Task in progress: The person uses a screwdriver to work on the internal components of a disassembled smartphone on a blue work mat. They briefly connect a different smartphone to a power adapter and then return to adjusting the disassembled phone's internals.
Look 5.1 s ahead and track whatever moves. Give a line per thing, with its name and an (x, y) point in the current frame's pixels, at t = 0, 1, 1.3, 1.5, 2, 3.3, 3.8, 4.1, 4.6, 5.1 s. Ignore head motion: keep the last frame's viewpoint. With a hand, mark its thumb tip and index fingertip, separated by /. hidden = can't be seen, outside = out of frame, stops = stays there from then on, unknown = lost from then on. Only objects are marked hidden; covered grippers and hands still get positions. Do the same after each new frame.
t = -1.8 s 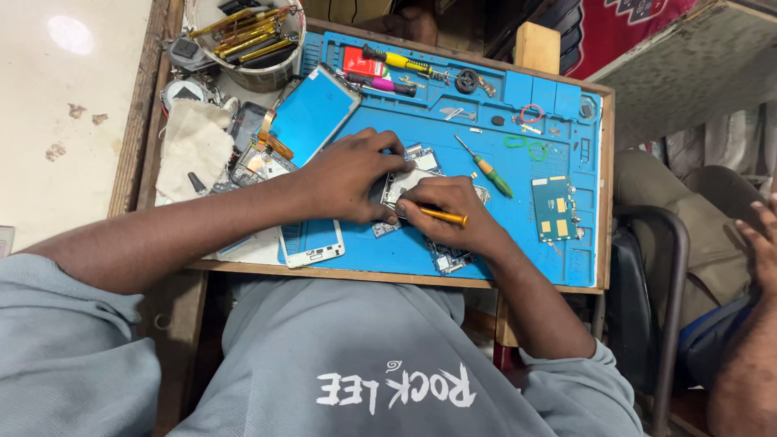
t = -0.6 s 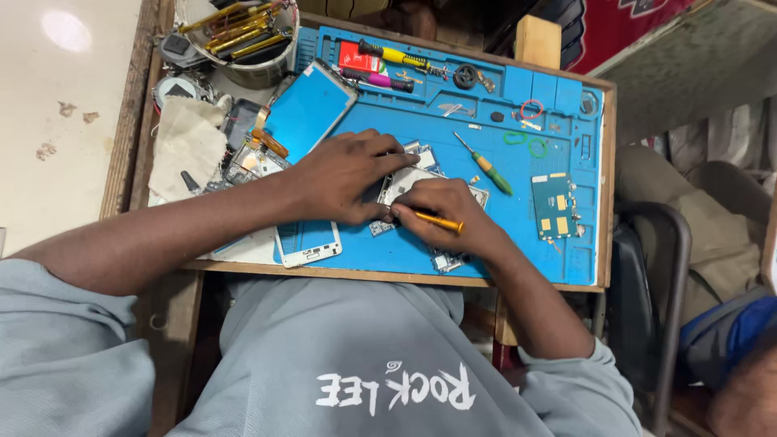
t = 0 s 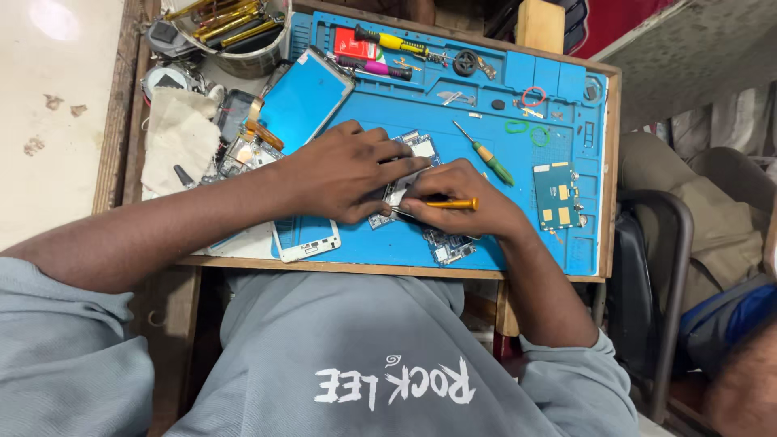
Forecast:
orange precision screwdriver: (442, 205) (471, 205) (484, 206) (492, 206) (466, 192) (433, 193) (430, 189) (427, 188) (431, 190) (436, 191)
disassembled white phone chassis: (410, 192) (429, 200) (430, 201) (431, 204) (419, 208) (419, 209) (418, 208) (417, 209) (420, 211) (425, 208)
left hand: (380, 208)/(419, 161) (381, 213)/(424, 172) (383, 213)/(421, 175) (380, 214)/(423, 174) (361, 180)/(417, 139) (391, 214)/(397, 163) (393, 215)/(401, 157) stops
right hand: (406, 211)/(414, 209) (432, 218)/(444, 215) (446, 220)/(451, 216) (455, 222)/(454, 217) (430, 187)/(432, 177) (411, 200)/(407, 185) (407, 191)/(408, 181) (406, 190)/(404, 178) (405, 191)/(406, 184) (414, 192)/(413, 183)

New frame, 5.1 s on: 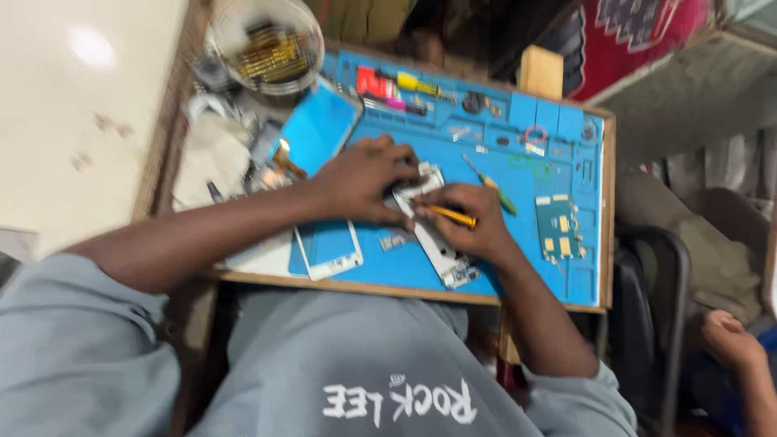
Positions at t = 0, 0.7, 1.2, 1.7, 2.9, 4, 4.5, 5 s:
left hand: (407, 232)/(413, 180) (413, 236)/(421, 184) (413, 234)/(419, 183) (410, 236)/(419, 188) (411, 226)/(437, 159) (404, 247)/(421, 176) stops
right hand: (424, 213)/(423, 205) (432, 201)/(432, 193) (425, 208)/(425, 197) (433, 198)/(433, 190) (415, 211)/(414, 206) (421, 209)/(422, 204) stops

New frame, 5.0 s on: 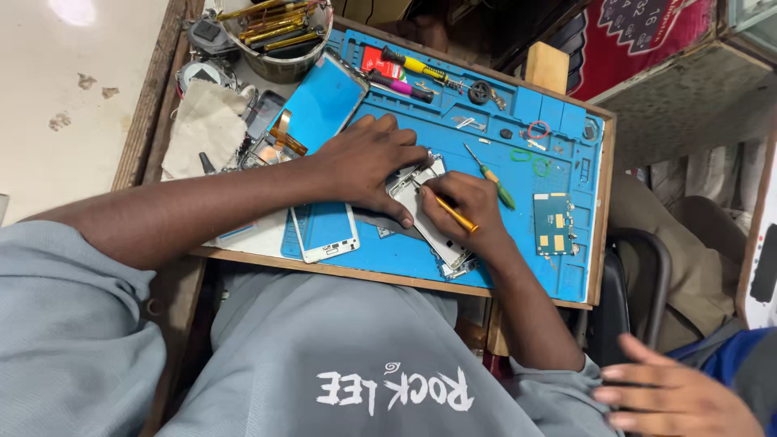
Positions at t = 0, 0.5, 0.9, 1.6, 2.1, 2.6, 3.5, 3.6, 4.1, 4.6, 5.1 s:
orange precision screwdriver: (449, 209) (455, 210) (480, 212) (485, 214) (483, 215) (476, 207) (470, 190) stops
disassembled white phone chassis: (429, 217) (421, 214) (412, 217) (392, 210) (381, 206) (375, 201) (452, 218) stops
black smartphone with ring case: hidden hidden outside outside outside outside (669, 283) (674, 281) (717, 216) (514, 73) hidden
left hand: (405, 235)/(421, 163) (400, 222)/(423, 158) (393, 230)/(410, 170) (377, 212)/(402, 143) (365, 205)/(381, 146) (363, 155)/(385, 143) (429, 199)/(417, 188) (415, 211)/(455, 199) (487, 311)/(561, 186) (509, 207)/(517, 100) outside
right hand: (422, 194)/(426, 190) (430, 202)/(432, 195) (455, 204)/(457, 189) (456, 215)/(461, 191) (455, 215)/(457, 193) (452, 201)/(457, 178) (633, 316)/(677, 258) (635, 307)/(680, 254) (618, 257)/(684, 152) (478, 159)/(531, 29) outside

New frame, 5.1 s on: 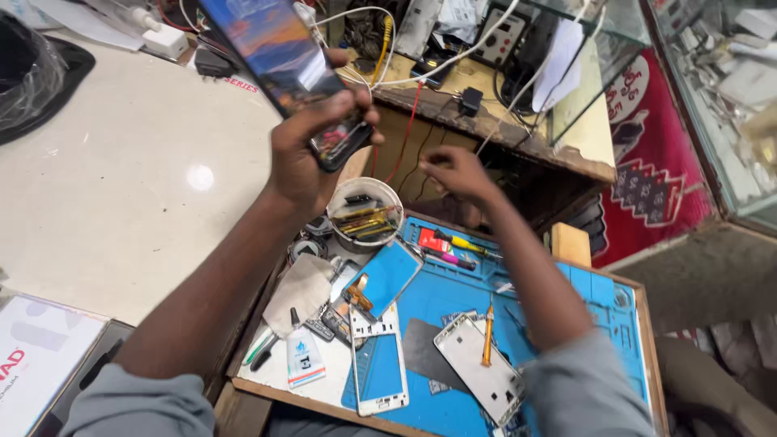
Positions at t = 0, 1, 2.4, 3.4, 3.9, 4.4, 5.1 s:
black smartphone with ring case: (287, 67) (385, 97) (362, 14) (378, 1) (377, 4) (377, 1) outside
red charging cable: (408, 131) (432, 100) (396, 100) (396, 116) (393, 124) (403, 120) (402, 123)
left hand: (341, 103)/(344, 63) (393, 132)/(405, 126) (337, 74)/(373, 73) (337, 71)/(363, 63) (344, 73)/(370, 66) (342, 71)/(367, 66) (339, 72)/(364, 60)
right hand: (422, 170)/(425, 167) (443, 61)/(426, 62) (428, 95)/(451, 58) (415, 85)/(407, 100) (422, 88)/(421, 87) (432, 83)/(456, 75) (423, 74)/(466, 54)

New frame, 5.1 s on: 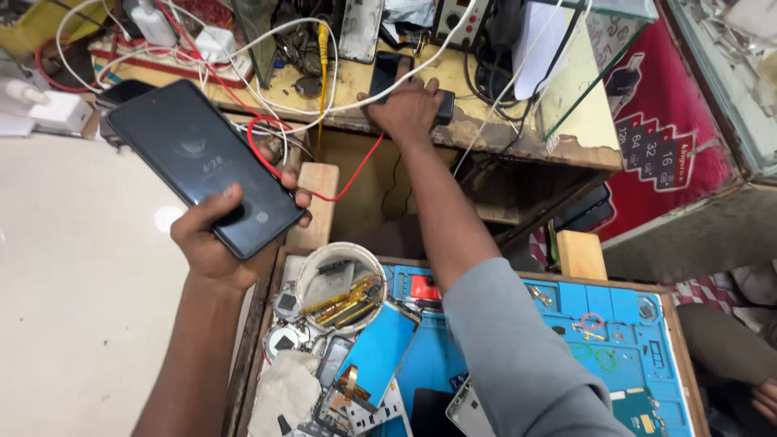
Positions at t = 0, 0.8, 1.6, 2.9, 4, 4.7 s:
black smartphone with ring case: (206, 169) (197, 166) (193, 165) (174, 169) (184, 176) (207, 194)
red charging cable: (344, 192) (345, 189) (353, 180) (350, 185) (352, 193) (356, 215)
dark blue smartphone: (388, 75) (384, 67) (378, 69) (369, 78) (379, 107) (379, 107)
left hand: (232, 191)/(265, 155) (228, 190)/(259, 152) (230, 192)/(255, 159) (210, 196)/(244, 163) (217, 203)/(250, 171) (238, 187)/(252, 183)
right hand: (364, 100)/(407, 63) (368, 95)/(401, 37) (373, 102)/(392, 37) (366, 112)/(381, 35) (391, 132)/(408, 124) (403, 160)/(421, 149)

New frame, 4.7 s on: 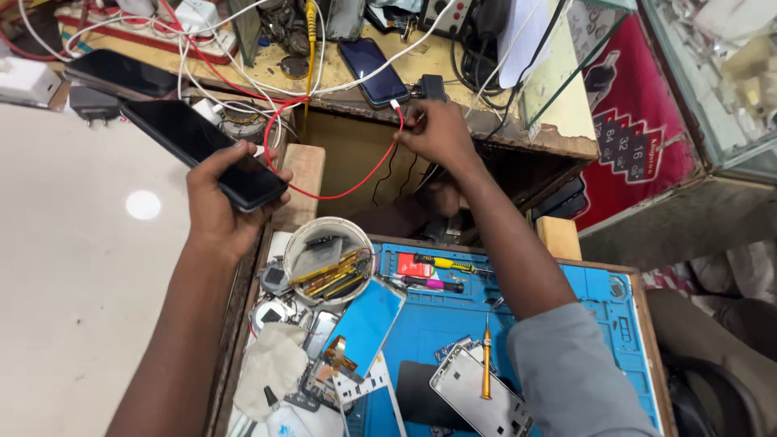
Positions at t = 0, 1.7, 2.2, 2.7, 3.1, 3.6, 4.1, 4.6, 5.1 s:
black smartphone with ring case: (204, 152) (546, 334) (609, 398) (587, 392) (582, 384) (575, 386) (572, 392) (555, 390) (554, 387)
red charging cable: (346, 193) (394, 218) stops
left hand: (236, 146)/(250, 145) outside/(531, 299) unknown
right hand: (398, 138)/(415, 129) (503, 387)/(512, 313) outside/(580, 334) outside/(573, 335) outside/(559, 340) outside/(551, 341) outside/(550, 346) (563, 357)/(532, 354) (544, 368)/(526, 358)

